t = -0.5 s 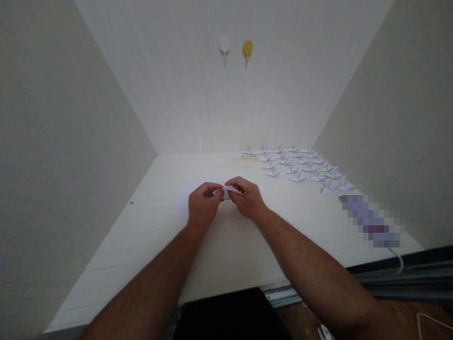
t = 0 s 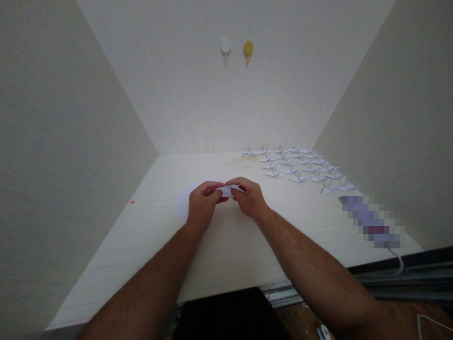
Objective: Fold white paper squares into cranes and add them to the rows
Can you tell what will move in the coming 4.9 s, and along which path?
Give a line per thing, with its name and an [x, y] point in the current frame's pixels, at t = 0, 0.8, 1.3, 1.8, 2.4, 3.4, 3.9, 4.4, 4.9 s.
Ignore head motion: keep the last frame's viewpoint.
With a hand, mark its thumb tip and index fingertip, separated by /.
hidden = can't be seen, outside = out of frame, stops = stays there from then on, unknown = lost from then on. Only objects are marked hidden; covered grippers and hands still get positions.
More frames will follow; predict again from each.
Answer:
partly folded white paper: [226, 191] [227, 190] [225, 189] [226, 189] [223, 190] [226, 189] [227, 190] [228, 185] [225, 181]
left hand: [225, 190]/[223, 186] [221, 188]/[221, 185] [219, 187]/[220, 184] [222, 187]/[218, 186] [221, 187]/[213, 184] [231, 193]/[225, 189] [229, 193]/[225, 197] [224, 189]/[221, 187] [223, 188]/[216, 182]
right hand: [233, 190]/[225, 186] [232, 189]/[229, 185] [227, 191]/[230, 186] [228, 188]/[231, 187] [227, 189]/[231, 180] [230, 186]/[231, 185] [232, 183]/[234, 186] [236, 178]/[237, 181] [237, 178]/[237, 178]

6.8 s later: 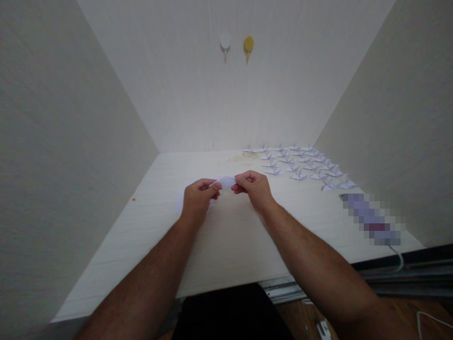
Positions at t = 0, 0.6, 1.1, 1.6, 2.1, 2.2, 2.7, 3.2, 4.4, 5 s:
left hand: [222, 184]/[219, 184] [217, 182]/[216, 185] [223, 184]/[221, 188] [229, 187]/[225, 186] [226, 187]/[224, 185] [225, 187]/[224, 183] [225, 189]/[227, 188] [228, 189]/[226, 187] [229, 186]/[225, 186] [228, 187]/[224, 192]
right hand: [234, 177]/[236, 180] [234, 177]/[236, 180] [234, 180]/[234, 181] [227, 186]/[233, 187] [227, 186]/[231, 188] [227, 186]/[231, 188] [229, 189]/[230, 189] [231, 187]/[229, 187] [226, 189]/[230, 186] [226, 190]/[235, 195]

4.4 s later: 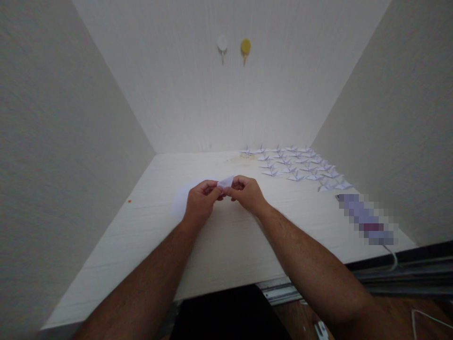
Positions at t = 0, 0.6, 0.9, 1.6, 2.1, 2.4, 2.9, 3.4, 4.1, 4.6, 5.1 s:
partly folded white paper: [225, 183] [227, 186] [226, 183] [228, 185] [225, 189] [228, 190] [223, 188] [223, 186] [227, 192] stops
left hand: [225, 187]/[222, 187] [225, 188]/[221, 193] [226, 189]/[223, 192] [228, 192]/[224, 195] [227, 193]/[223, 198] [229, 194]/[225, 198] [228, 191]/[224, 189] stops
right hand: [222, 190]/[227, 187] [223, 191]/[232, 196] [227, 186]/[234, 192] [227, 186]/[229, 187] [227, 187]/[228, 188] [229, 185]/[230, 187] [226, 188]/[227, 182] [226, 187]/[225, 182] [312, 185]/[321, 180] [321, 186]/[332, 185] [314, 182]/[325, 178]

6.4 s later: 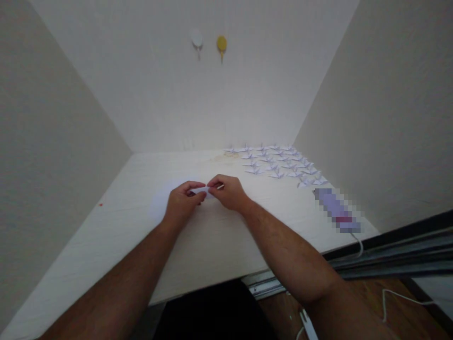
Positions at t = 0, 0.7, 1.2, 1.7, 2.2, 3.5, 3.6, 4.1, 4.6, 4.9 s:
left hand: [206, 193]/[203, 186] [207, 194]/[205, 200] [205, 193]/[204, 196] [206, 193]/[205, 195] [206, 193]/[205, 194] [203, 190]/[202, 193] [203, 190]/[202, 193] [202, 190]/[201, 194] [203, 193]/[203, 197] [202, 193]/[201, 198]
right hand: [208, 189]/[207, 187] [208, 192]/[207, 192] [206, 191]/[203, 193] [207, 190]/[205, 192] [207, 189]/[204, 192] [204, 190]/[208, 193] [204, 190]/[208, 193] [203, 191]/[207, 193] [205, 192]/[211, 195] [204, 193]/[211, 196]

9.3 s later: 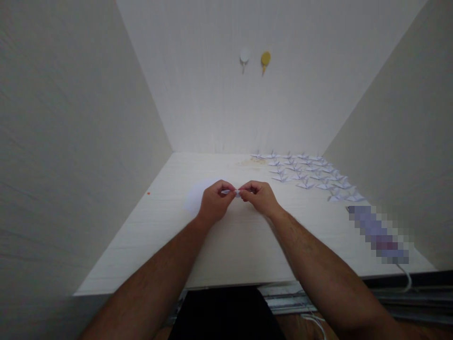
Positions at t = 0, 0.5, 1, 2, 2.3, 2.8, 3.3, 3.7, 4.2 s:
partly folded white paper: [237, 193] [237, 192] [237, 192] [238, 192] [237, 193] [237, 194] [238, 195] [241, 198] [240, 180]
left hand: [237, 192]/[233, 192] [236, 191]/[233, 191] [240, 192]/[235, 192] [238, 192]/[235, 191] [237, 192]/[235, 191] [235, 191]/[233, 193] [235, 191]/[233, 194] [241, 196]/[237, 197] [239, 181]/[234, 184]

